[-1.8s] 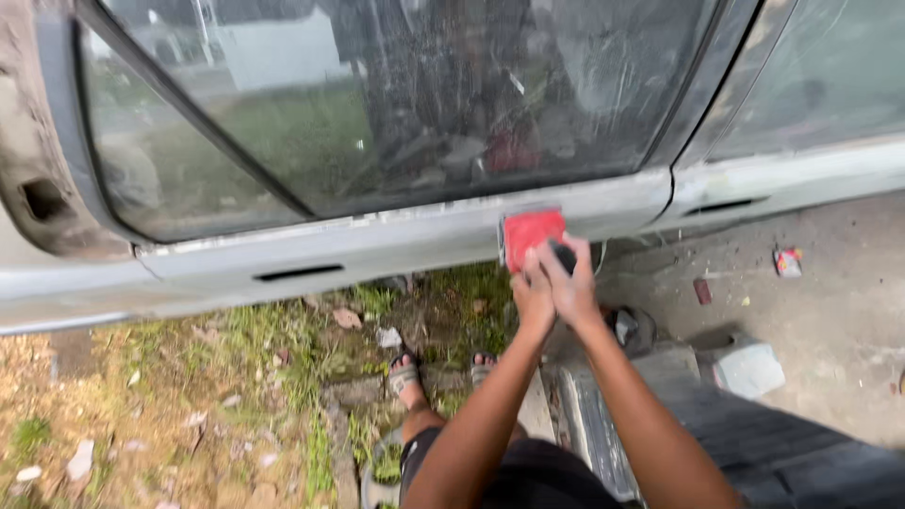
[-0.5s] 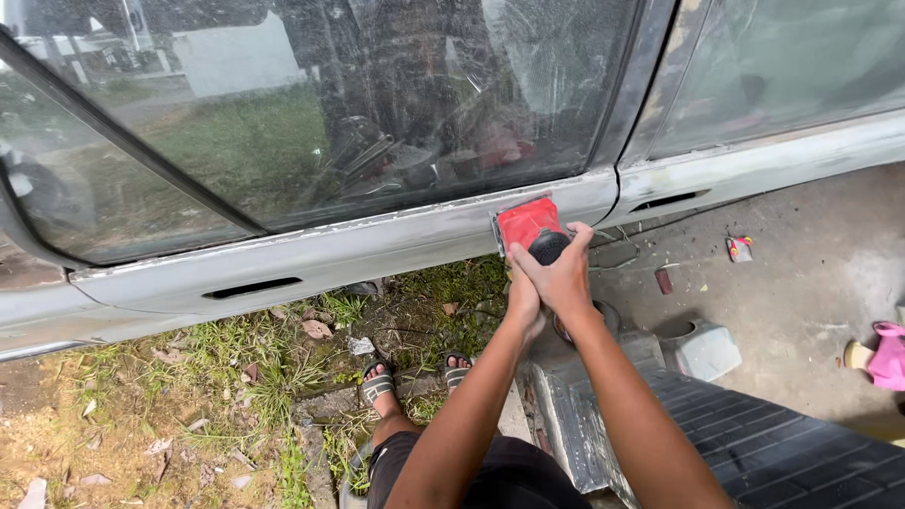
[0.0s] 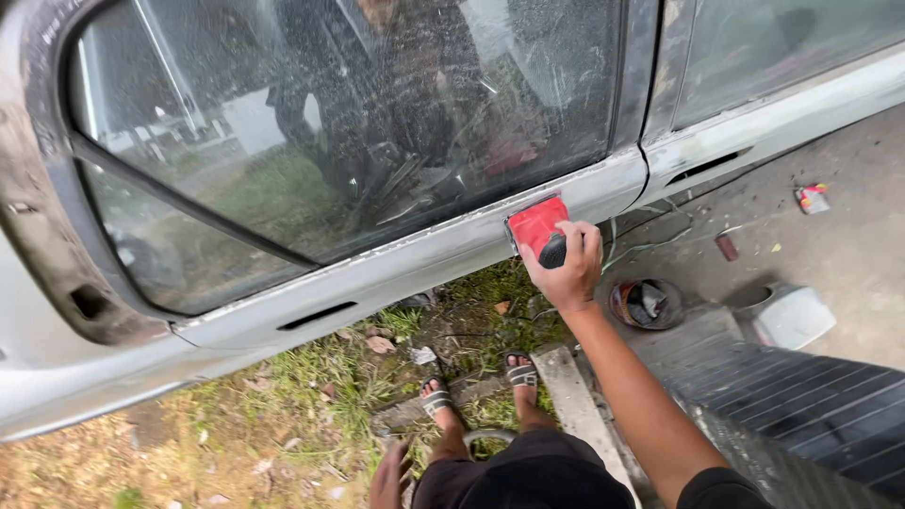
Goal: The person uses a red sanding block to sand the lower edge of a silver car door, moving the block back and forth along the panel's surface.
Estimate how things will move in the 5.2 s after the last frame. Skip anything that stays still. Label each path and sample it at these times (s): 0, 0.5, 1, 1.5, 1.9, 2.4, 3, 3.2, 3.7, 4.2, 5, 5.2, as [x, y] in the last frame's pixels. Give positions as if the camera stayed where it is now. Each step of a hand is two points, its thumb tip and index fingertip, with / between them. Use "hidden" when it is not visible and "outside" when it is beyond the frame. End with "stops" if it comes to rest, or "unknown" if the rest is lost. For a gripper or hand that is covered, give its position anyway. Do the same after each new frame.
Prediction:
red and black palm sander: [542, 230] [600, 198] [597, 201] [554, 212] [554, 214] [611, 191] [489, 243] [530, 225] [519, 250] [558, 205] [596, 198] [594, 208]
left hand: [397, 452]/[408, 449] [60, 268]/[51, 236] outside [559, 235]/[587, 174] [593, 283]/[610, 247] [659, 258]/[676, 222] [515, 309]/[524, 279] [563, 283]/[572, 251] [546, 310]/[554, 278] [584, 265]/[601, 232] [631, 249]/[645, 215] [628, 257]/[643, 224]
right hand: [527, 253]/[560, 234] [604, 211]/[629, 204] [590, 214]/[623, 207] [547, 227]/[567, 226] [566, 244]/[583, 243] [602, 281]/[615, 276] [524, 288]/[539, 286] [526, 271]/[541, 268] [519, 283]/[540, 275] [549, 249]/[569, 245] [591, 250]/[613, 242] [585, 252]/[607, 244]

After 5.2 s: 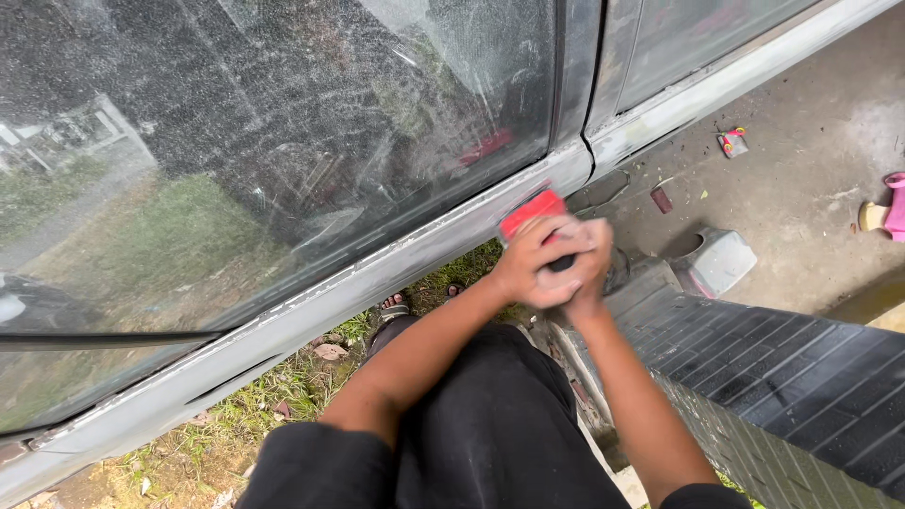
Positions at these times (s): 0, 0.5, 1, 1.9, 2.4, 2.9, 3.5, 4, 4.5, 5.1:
red and black palm sander: [539, 222] [556, 207] [569, 196] [579, 186] [583, 181] [598, 167] [581, 184] [570, 190] [571, 202] [558, 206]
left hand: [584, 287]/[597, 248] [602, 266]/[620, 231] [617, 252]/[639, 219] [621, 237]/[643, 205] [630, 226]/[654, 196] [654, 211]/[678, 180] [625, 231]/[647, 205] [608, 241]/[634, 212] [610, 250]/[637, 224] [594, 257]/[620, 230]
right hand: [534, 266]/[555, 255] [548, 255]/[572, 239] [561, 239]/[586, 219] [589, 229]/[609, 212] [593, 224]/[618, 207] [577, 244]/[599, 227] [588, 226]/[617, 213] [576, 228]/[604, 219] [580, 237]/[603, 226] [560, 255]/[579, 235]

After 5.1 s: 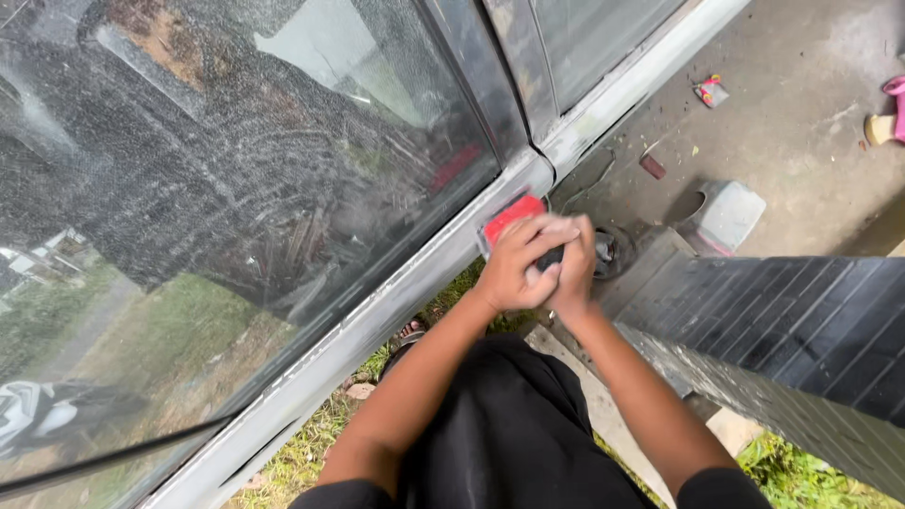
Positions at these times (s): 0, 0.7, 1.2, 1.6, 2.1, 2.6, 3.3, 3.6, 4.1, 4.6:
red and black palm sander: [519, 226] [538, 203] [537, 209] [557, 205] [564, 200] [556, 216] [559, 227] [560, 207] [564, 198] [522, 242]
left hand: [561, 273]/[580, 240] [584, 245]/[605, 217] [581, 249]/[598, 218] [589, 239]/[613, 214] [596, 231]/[623, 210] [593, 260]/[609, 234] [592, 279]/[602, 258] [588, 251]/[582, 230] [598, 235]/[595, 216] [557, 290]/[545, 272]
right hand: [537, 271]/[550, 247] [546, 236]/[572, 219] [535, 244]/[565, 222] [570, 223]/[579, 219] [572, 214]/[591, 201] [560, 239]/[576, 230] [593, 261]/[578, 266] [536, 247]/[559, 229] [541, 250]/[570, 221] [507, 294]/[529, 270]

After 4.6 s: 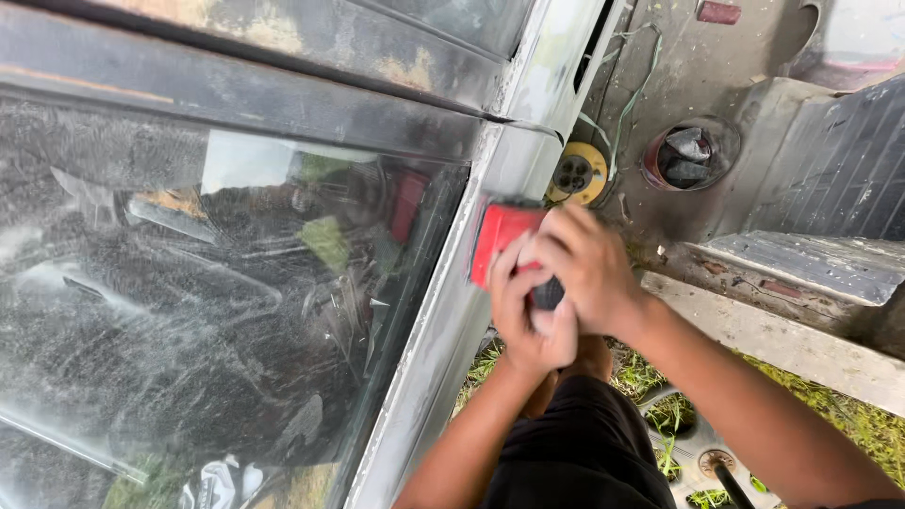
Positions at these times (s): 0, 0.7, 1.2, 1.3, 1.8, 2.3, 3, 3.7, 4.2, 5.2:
red and black palm sander: [512, 250] [504, 228] [503, 212] [500, 221] [506, 235] [473, 320] [475, 360] [464, 341] [487, 294] [498, 282]
left hand: [572, 308]/[550, 284] [572, 291]/[557, 252] [592, 317]/[542, 268] [602, 346]/[541, 285] [577, 433]/[510, 377] [517, 454]/[514, 414] [517, 406]/[546, 438] [491, 393]/[523, 412] [513, 350]/[535, 373] [521, 333]/[549, 371]
right hand: [529, 314]/[544, 273] [537, 236]/[551, 215] [531, 233]/[543, 198] [523, 245]/[541, 207] [521, 249]/[543, 222] [484, 342]/[505, 320] [469, 383]/[485, 389] [475, 356]/[489, 373] [503, 301]/[520, 315] [525, 275]/[538, 289]

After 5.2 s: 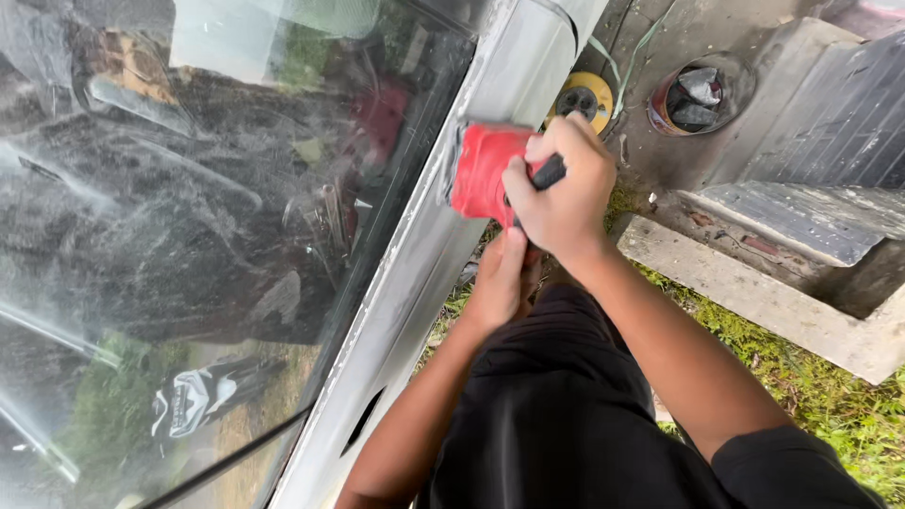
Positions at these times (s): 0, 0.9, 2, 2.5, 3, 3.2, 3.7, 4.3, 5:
red and black palm sander: [496, 174] [488, 210] [509, 160] [506, 169] [491, 195] [510, 163] [495, 163] [489, 193] [485, 204]
left hand: [513, 235]/[537, 278] [510, 268]/[527, 303] [514, 219]/[517, 293] [518, 231]/[533, 300] [499, 251]/[514, 313] [519, 221]/[525, 300] [505, 226]/[523, 282] [491, 257]/[510, 322] [477, 269]/[498, 337]
right hand: [527, 162]/[539, 176] [523, 200]/[532, 218] [549, 144]/[556, 169] [542, 158]/[551, 175] [525, 186]/[534, 204] [545, 149]/[552, 176] [533, 149]/[545, 163] [521, 186]/[527, 205] [512, 203]/[525, 216]

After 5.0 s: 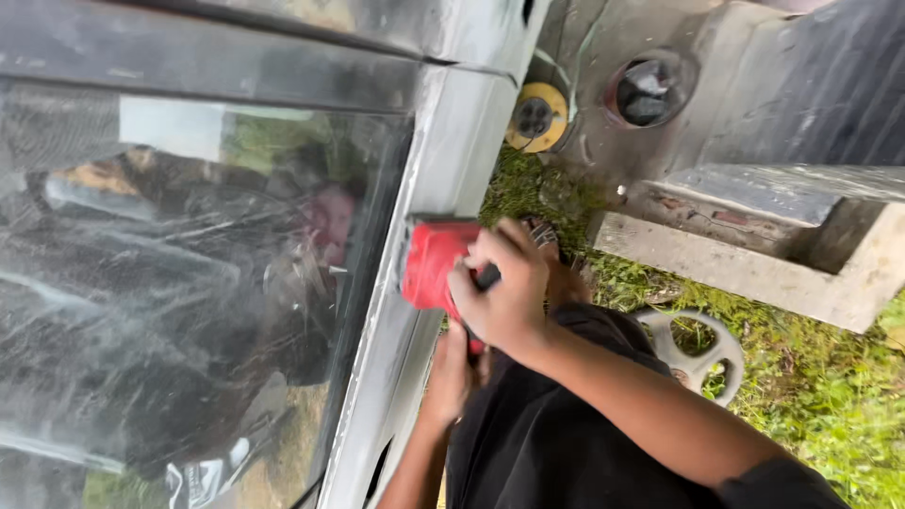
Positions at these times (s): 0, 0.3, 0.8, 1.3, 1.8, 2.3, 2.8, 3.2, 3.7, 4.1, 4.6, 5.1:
red and black palm sander: [447, 267] [488, 130] [484, 136] [414, 366] [501, 200] [461, 311] [502, 210] [412, 397] [380, 484] [391, 462] [402, 418] [393, 441]
left hand: [451, 327]/[482, 386] [504, 185]/[528, 241] [493, 169]/[535, 226] [422, 407]/[456, 462] [526, 240]/[529, 283] [482, 346]/[491, 369] [523, 256]/[532, 294] [436, 433]/[464, 477] [404, 503]/outside [420, 484]/[437, 506] [423, 457]/[438, 477] [412, 470]/[438, 502]
right hand: [470, 267]/[484, 281] [532, 104]/[545, 115] [530, 90]/[541, 96] [435, 370]/[446, 387] [543, 173]/[562, 186] [489, 311]/[502, 325] [545, 196]/[555, 208] [434, 403]/[442, 427] [393, 503]/outside [408, 475]/[416, 492] [438, 406]/[445, 419] [420, 433]/[424, 448]

